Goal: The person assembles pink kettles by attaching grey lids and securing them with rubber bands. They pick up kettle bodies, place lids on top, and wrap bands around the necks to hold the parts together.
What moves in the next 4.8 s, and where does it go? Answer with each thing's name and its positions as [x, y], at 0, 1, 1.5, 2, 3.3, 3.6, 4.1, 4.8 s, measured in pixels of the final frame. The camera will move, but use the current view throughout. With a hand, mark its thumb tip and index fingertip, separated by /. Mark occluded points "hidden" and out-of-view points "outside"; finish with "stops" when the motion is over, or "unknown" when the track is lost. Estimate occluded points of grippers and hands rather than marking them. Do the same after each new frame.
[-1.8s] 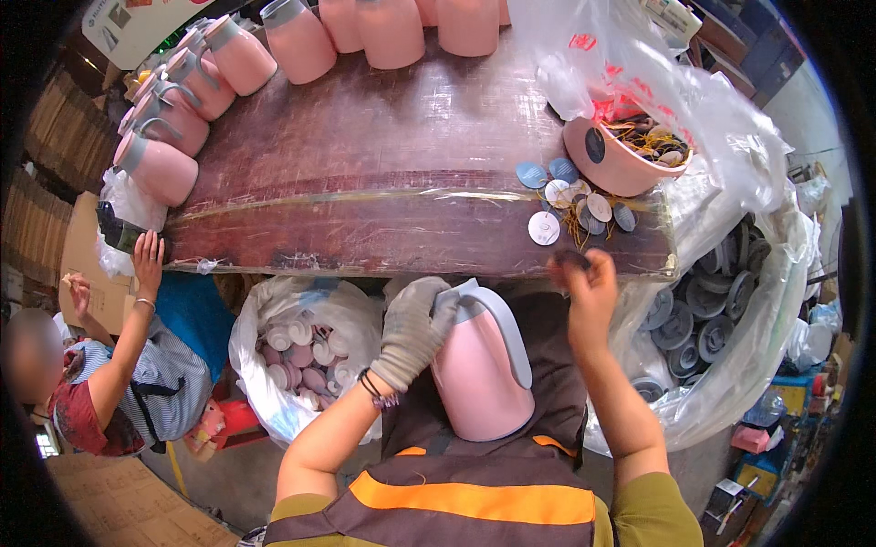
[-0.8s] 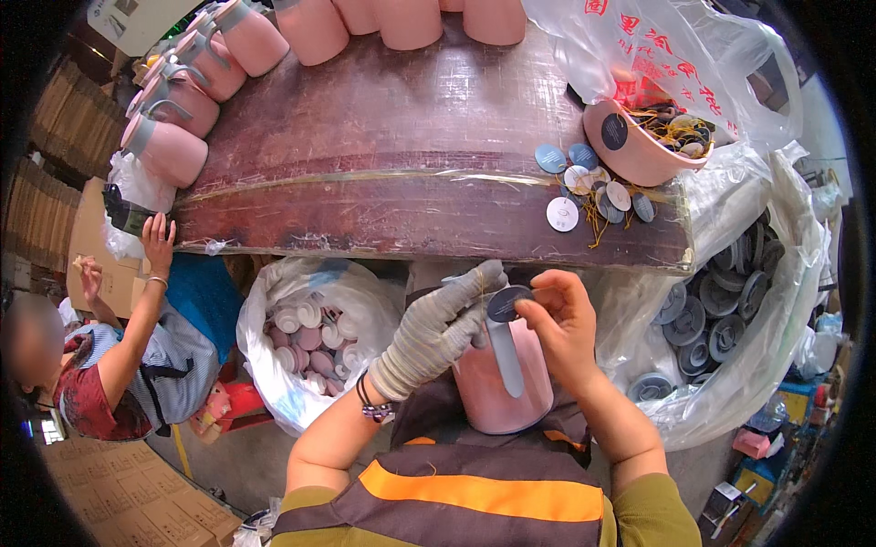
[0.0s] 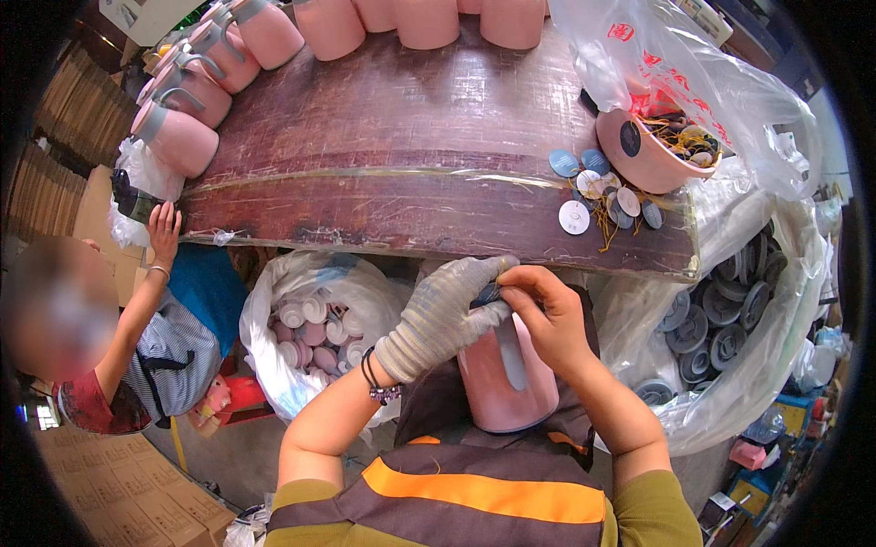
pink kettle with grey handle: [506, 366] [517, 360] [492, 349] [453, 343] [516, 336] [498, 357] [512, 377] [503, 337]
round tag with gold string: [487, 293] [491, 372] [463, 360] [410, 375] hidden hidden hidden hidden
pink lid with grey lever: hidden hidden hidden [358, 321] [430, 323] [422, 346] [442, 378] [412, 368]
left hand: [499, 300]/[506, 258] [366, 321]/[363, 318] [376, 322]/[355, 310] [325, 329]/[350, 269] [452, 350]/[431, 277] [448, 367]/[421, 291] [458, 408]/[470, 336] [442, 394]/[413, 294]
right hand: [511, 290]/[509, 276] [555, 378]/[549, 341] [517, 371]/[523, 333] [476, 383]/[466, 333] [506, 396]/[505, 350] [515, 401]/[513, 351] [538, 396]/[525, 350] [498, 431]/[485, 395]

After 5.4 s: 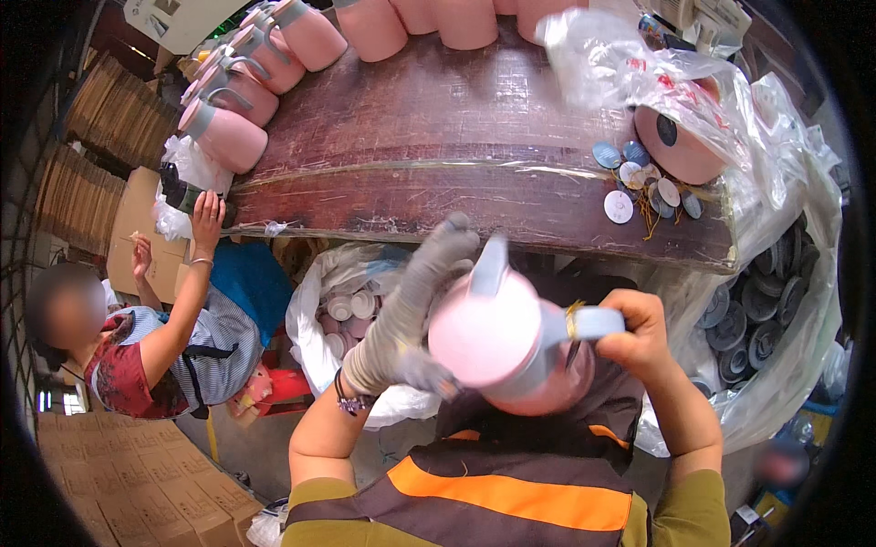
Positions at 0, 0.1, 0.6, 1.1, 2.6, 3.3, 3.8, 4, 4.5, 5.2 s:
pink kettle with grey handle: [531, 353] [513, 321] [532, 385] [523, 325] [542, 326] [557, 352] [381, 183] [321, 156] [269, 104] [269, 104]
pink lid with grey lever: [485, 325] [522, 252] [482, 407] [579, 278] [613, 290] [593, 296] [352, 83] [271, 100] [229, 75] [229, 75]
pink kettle with grey handle: [467, 19] [467, 19] [467, 19] [467, 19] [467, 19] [467, 19] [467, 19] [467, 19] [467, 19] [452, 34]
left hand: [452, 403]/[465, 233] [458, 374]/[457, 234] [552, 333]/[570, 309] [497, 290]/[495, 261] [601, 369]/[587, 342] [573, 359]/[563, 330] [291, 205]/[281, 197] [268, 164]/[261, 170] [340, 181]/[322, 177] [331, 189]/[327, 189]
right hand: [590, 344]/[590, 323] [621, 317]/[605, 316] [567, 304]/[546, 301] [572, 355]/[592, 266] [595, 298]/[600, 256] [599, 314]/[584, 272] [600, 260]/[589, 237] [592, 270]/[589, 245] [490, 157]/[487, 122] outside

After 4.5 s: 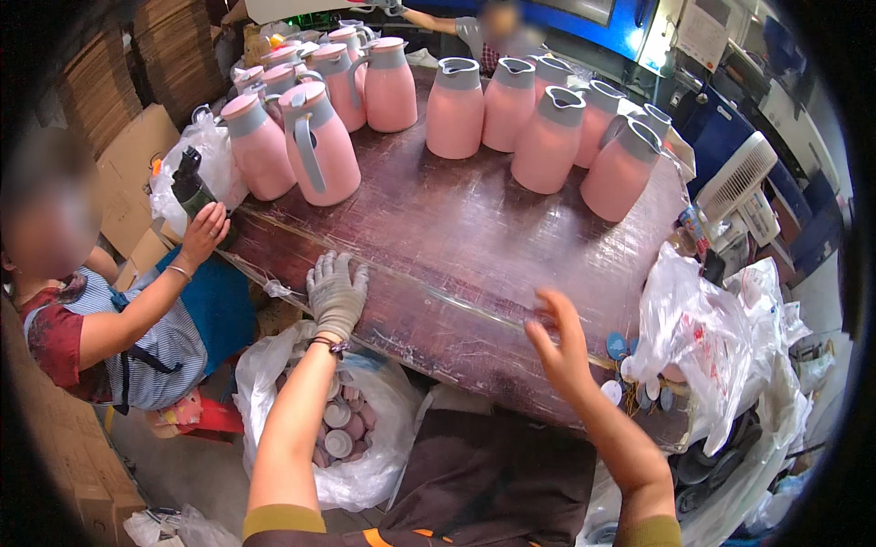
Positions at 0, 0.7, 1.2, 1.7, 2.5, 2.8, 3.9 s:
pink kettle with grey handle: [549, 142] [531, 171] [560, 465] [496, 504] [512, 469] [510, 463] [528, 462]
round grey base cap: hidden hidden hidden [657, 468] [571, 508] [580, 511] [612, 469]
left hand: [360, 269]/[343, 255] [348, 274]/[344, 271] [516, 439]/[514, 400] [507, 462]/[502, 438] [485, 438]/[494, 434] [459, 443]/[471, 436] [465, 468]/[468, 437]
right hand: [529, 330]/[540, 296] [565, 149]/[569, 142] [556, 420]/[540, 425] [646, 476]/[650, 473] [580, 511]/[589, 500] [571, 525]/[579, 514] [605, 504]/[598, 491]

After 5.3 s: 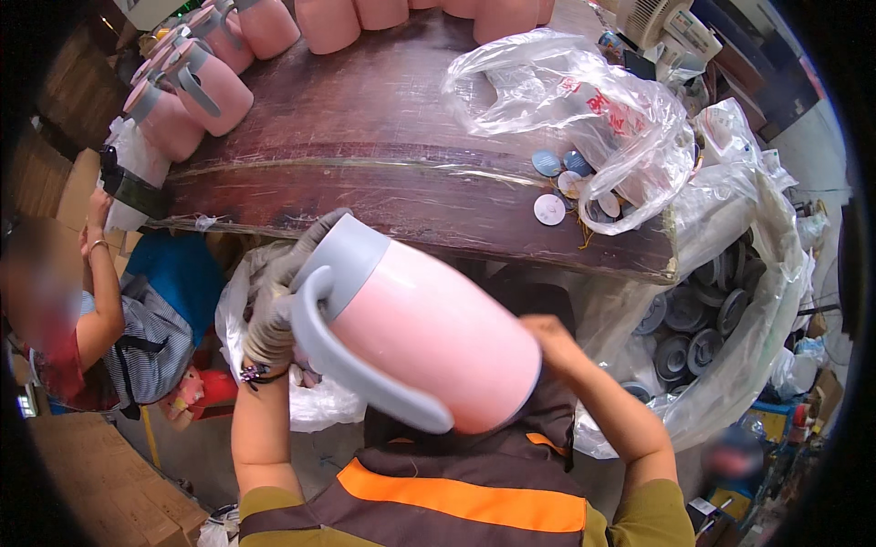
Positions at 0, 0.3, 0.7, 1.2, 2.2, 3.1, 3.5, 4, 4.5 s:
pink kettle with grey handle: [418, 328] [451, 361] [479, 358] [484, 355] [507, 345] [484, 353] [487, 361] [475, 348] [452, 342]
round grey base cap: [532, 380] hidden hidden hidden [504, 412] hidden hidden hidden hidden
round tag with gold string: hidden hidden hidden [540, 300] [556, 297] [394, 258] [449, 359] [456, 353] [420, 372]
left hand: [346, 301]/[356, 263] [426, 304]/[445, 298] [470, 259]/[483, 268] [471, 283]/[468, 269] [481, 292]/[502, 281] [397, 252]/[400, 237] [373, 333]/[376, 332] [330, 361]/[317, 352] [357, 306]/[374, 285]
right hand: [518, 314]/[506, 313] [523, 252]/[538, 210] [599, 188]/[598, 184] [539, 302]/[545, 294] [555, 302]/[559, 290] [532, 355]/[524, 333] [523, 368]/[525, 350] [502, 372]/[514, 346] [475, 390]/[478, 359]

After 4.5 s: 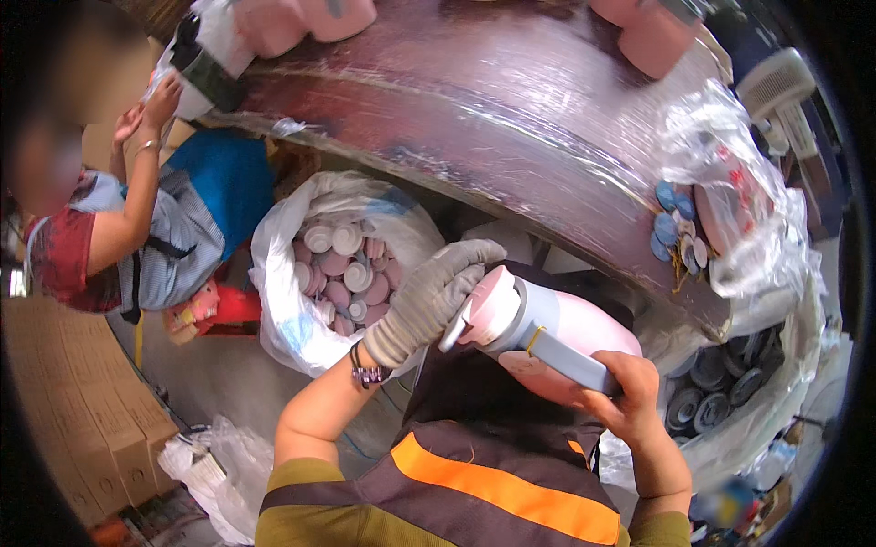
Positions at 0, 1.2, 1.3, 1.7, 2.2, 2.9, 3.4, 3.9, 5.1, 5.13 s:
pink kettle with grey handle: [564, 342] [604, 375] [597, 373] [615, 346] [613, 318] [612, 359] [590, 343] [518, 107] [337, 21] [337, 21]
round tag with gold string: [521, 365] [543, 384] [539, 384] [553, 376] [563, 373] [578, 369] [577, 343] [498, 104] hidden hidden
pink lid with grey lever: [486, 306] [505, 349] [509, 327] [511, 319] [479, 275] [505, 312] [526, 273] [526, 37] outside outside
pink kettle with grey handle: [660, 37] [660, 37] [660, 37] [660, 37] [660, 37] [660, 37] [660, 37] [660, 37] [681, 55] [672, 53]
left hand: [483, 279]/[498, 259] [527, 391]/[562, 295] [554, 375]/[550, 279] [558, 377]/[561, 279] [547, 298]/[518, 226] [526, 366]/[537, 270] [534, 391]/[557, 299] [529, 207]/[518, 187] [675, 30]/[679, 19] [651, 19]/[659, 16]
right hand: [572, 395]/[586, 366] [592, 402]/[603, 376] [588, 402]/[600, 376] [604, 404]/[615, 371] [569, 419]/[586, 392] [613, 373]/[642, 340] [640, 342]/[639, 311] [545, 207]/[549, 175] [564, 212]/[571, 221] [559, 211]/[567, 220]

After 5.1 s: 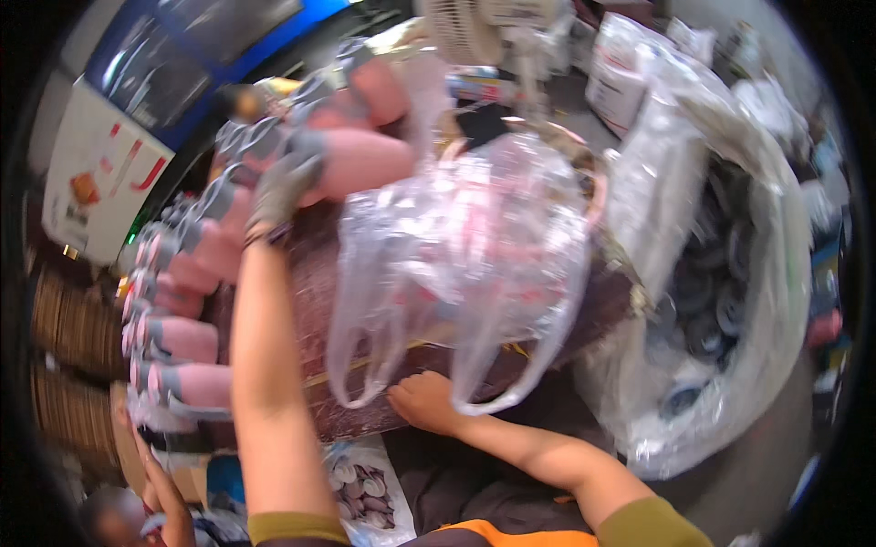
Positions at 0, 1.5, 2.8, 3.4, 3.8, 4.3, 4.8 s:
pink kettle with grey handle: [350, 161] [434, 514] [461, 495] [424, 514] [444, 510] [410, 535] [456, 501]
round grey base cap: hidden [657, 301] [528, 465] [528, 472] hidden hidden hidden
left hand: [305, 172]/[309, 155] [317, 493]/[342, 470] [401, 483]/[423, 473] [346, 505]/[360, 482] outside/[374, 507] [408, 480]/[427, 462] [411, 435]/[433, 428]
right hand: [392, 405]/[403, 404] [644, 317]/[657, 303] [545, 516]/[553, 501] [531, 488]/[520, 462] [522, 452]/[518, 450] [484, 316]/[479, 308] [518, 395]/[518, 386]

